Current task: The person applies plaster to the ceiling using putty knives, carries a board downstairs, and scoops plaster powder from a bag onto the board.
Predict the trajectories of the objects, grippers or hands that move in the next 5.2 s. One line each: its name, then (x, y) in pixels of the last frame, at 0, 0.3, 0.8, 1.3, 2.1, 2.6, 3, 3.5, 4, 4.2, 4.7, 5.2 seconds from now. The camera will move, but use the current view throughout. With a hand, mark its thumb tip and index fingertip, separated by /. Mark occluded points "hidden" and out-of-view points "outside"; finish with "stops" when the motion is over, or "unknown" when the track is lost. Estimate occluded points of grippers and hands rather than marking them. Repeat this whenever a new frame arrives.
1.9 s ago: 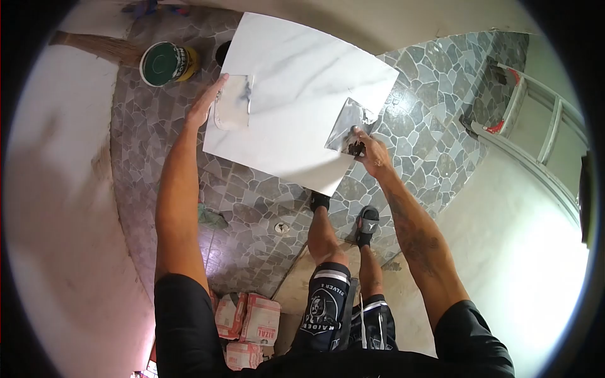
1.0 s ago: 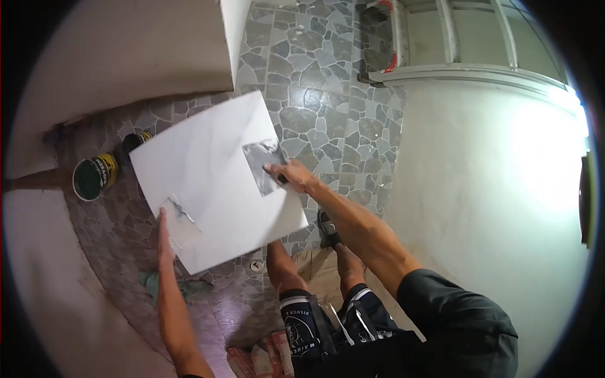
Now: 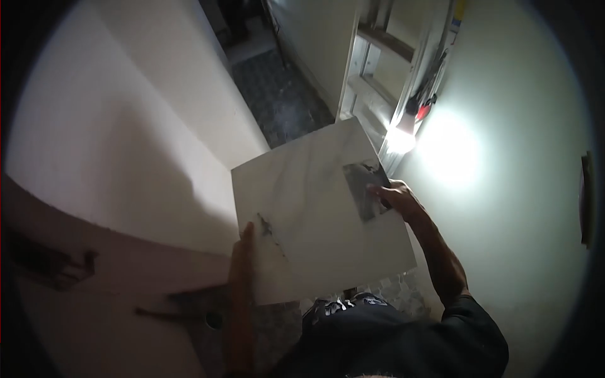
large white marble-patterned tile: (315, 215) (326, 135) (307, 92) (304, 68) (295, 53) (287, 55) (298, 70) (297, 73) (293, 70) stops
dark steel putty knife: (368, 189) (364, 114) (351, 83) (341, 66) (321, 50) (307, 54) (313, 64) (309, 63) (309, 62) (309, 62) (311, 61) (314, 62)
plaster-coated putty knife: (268, 241) (275, 149) (267, 89) (267, 63) (264, 48) (260, 56) (275, 77) (278, 87) (275, 82) (275, 82) (275, 78) (270, 78)
left hand: (250, 229)/(261, 231) (257, 136)/(262, 155) (258, 80)/(260, 94) (263, 57)/(262, 70) (265, 44)/(261, 54) (259, 51)/(257, 61) (268, 71)/(268, 80) (269, 81)/(268, 89) (267, 78)/(267, 87) (266, 78)/(266, 87) (267, 75)/(266, 83) (261, 75)/(259, 86)
right hand: (371, 191)/(376, 198) (369, 109)/(378, 121) (357, 82)/(353, 83) (339, 59)/(345, 69) (319, 43)/(322, 52) (306, 47)/(311, 53) (316, 60)/(318, 63) stops

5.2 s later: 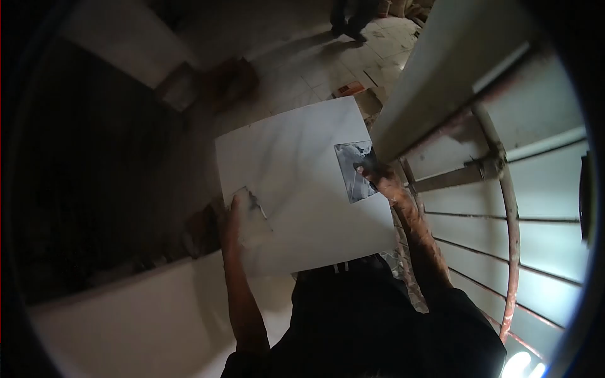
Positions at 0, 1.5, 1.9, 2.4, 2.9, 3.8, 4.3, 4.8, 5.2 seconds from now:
large white marble-patterned tile: (301, 188) (312, 200) (328, 204) (336, 207) stops
dark steel putty knife: (357, 170) (335, 229) (353, 230) (359, 229) stops
plaster-coated putty knife: (252, 214) (284, 181) (306, 189) (311, 195) stops
left hand: (233, 199)/(231, 206) (290, 169)/(281, 174) (309, 179)/(305, 182) (315, 184)/(310, 186) (302, 176)/(299, 180) (301, 179)/(358, 212) (275, 50)/(351, 87) (345, 42)/(388, 40) (340, 37)/(391, 51)
right hand: (358, 173)/(361, 167) (338, 230)/(332, 235) (354, 231)/(351, 235) (359, 230)/(356, 236) (357, 237)/(362, 236) (385, 144)/(378, 106) outside outside outside

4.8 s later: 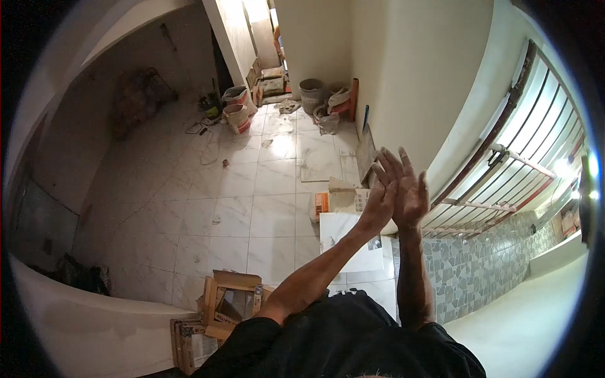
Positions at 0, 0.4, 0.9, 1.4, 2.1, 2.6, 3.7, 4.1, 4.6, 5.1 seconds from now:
left hand: (395, 183)/(392, 166) (392, 181)/(396, 170) (370, 165)/(393, 163) (345, 152)/(379, 154) (329, 150)/(351, 151) (337, 148)/(360, 153) (142, 212)/(128, 124) unknown
right hand: (427, 172)/(399, 147) (424, 160)/(396, 136) (361, 177)/(372, 144) (372, 172)/(373, 159) (333, 208)/(338, 181) (350, 198)/(342, 191) (533, 189)/(537, 172) (562, 219)/(573, 202) unknown

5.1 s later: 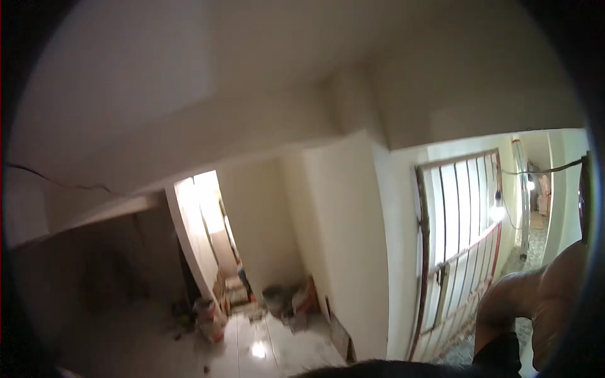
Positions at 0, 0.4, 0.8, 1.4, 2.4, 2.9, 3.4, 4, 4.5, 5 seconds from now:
left hand: (186, 260)/(173, 213) (212, 172)/(198, 146) (222, 168)/(208, 147) (224, 202)/(211, 176) (211, 250)/(198, 208) (174, 347)/(186, 308) (246, 342)/(269, 322) (269, 365)/(291, 353) outside/(320, 372) outside
right hand: (525, 246)/(531, 220) (502, 243)/(510, 214) (479, 237)/(483, 205) (454, 262)/(458, 233) (455, 294)/(464, 263) (414, 356)/(420, 331) outside/(272, 370) outside outside outside

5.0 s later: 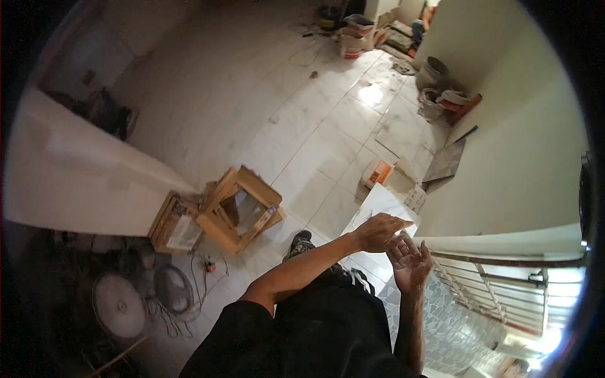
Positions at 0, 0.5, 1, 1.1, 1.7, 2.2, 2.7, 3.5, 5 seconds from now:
left hand: (402, 238)/(410, 223) (268, 250)/(268, 252) (239, 237)/(242, 239) (238, 228)/(242, 230) (235, 272)/(238, 273) (213, 207)/(216, 210) (220, 158)/(221, 163) (263, 121)/(264, 125) (404, 229)/(412, 233)
right hand: (423, 241)/(403, 233) (386, 253)/(381, 254) (365, 281)/(364, 282) (365, 268)/(363, 269) (369, 251)/(367, 253) (358, 245)/(356, 244) (304, 260)/(303, 262) (322, 251)/(321, 249) (355, 214)/(352, 209)

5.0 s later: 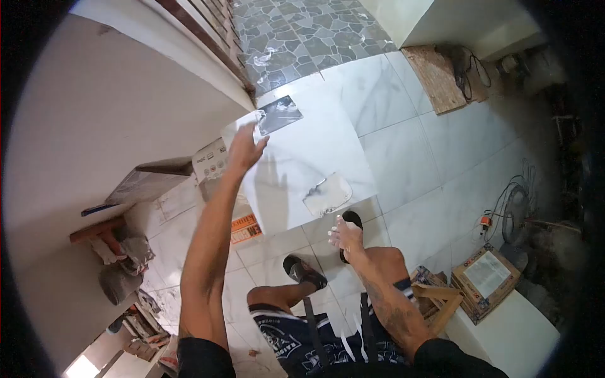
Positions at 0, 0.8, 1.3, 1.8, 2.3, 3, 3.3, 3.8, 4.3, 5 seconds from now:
dark steel putty knife: (279, 115) (284, 108) (255, 147) (253, 167) (257, 175) (293, 207) (286, 203) (287, 213) (283, 200) (283, 205)
plaster-coated putty knife: (328, 195) (327, 195) (325, 198) (320, 201) (323, 202) (320, 210) (320, 213) (334, 186) (329, 213) (322, 221)
left hand: (267, 139)/(255, 121) (276, 124)/(272, 92) (258, 156)/(252, 135) (236, 168)/(261, 159) (235, 174)/(267, 167) (283, 223)/(292, 199) (282, 223)/(289, 202) (277, 231)/(287, 212) (275, 218)/(277, 188) (277, 219)/(267, 189)
right hand: (337, 217)/(335, 224) (330, 206)/(327, 210) (335, 209)/(354, 203) (322, 210)/(352, 198) (328, 212)/(334, 208) (334, 217)/(329, 204) (336, 221)/(329, 208) (342, 198)/(344, 183) (340, 227)/(338, 214) (325, 222)/(324, 210)

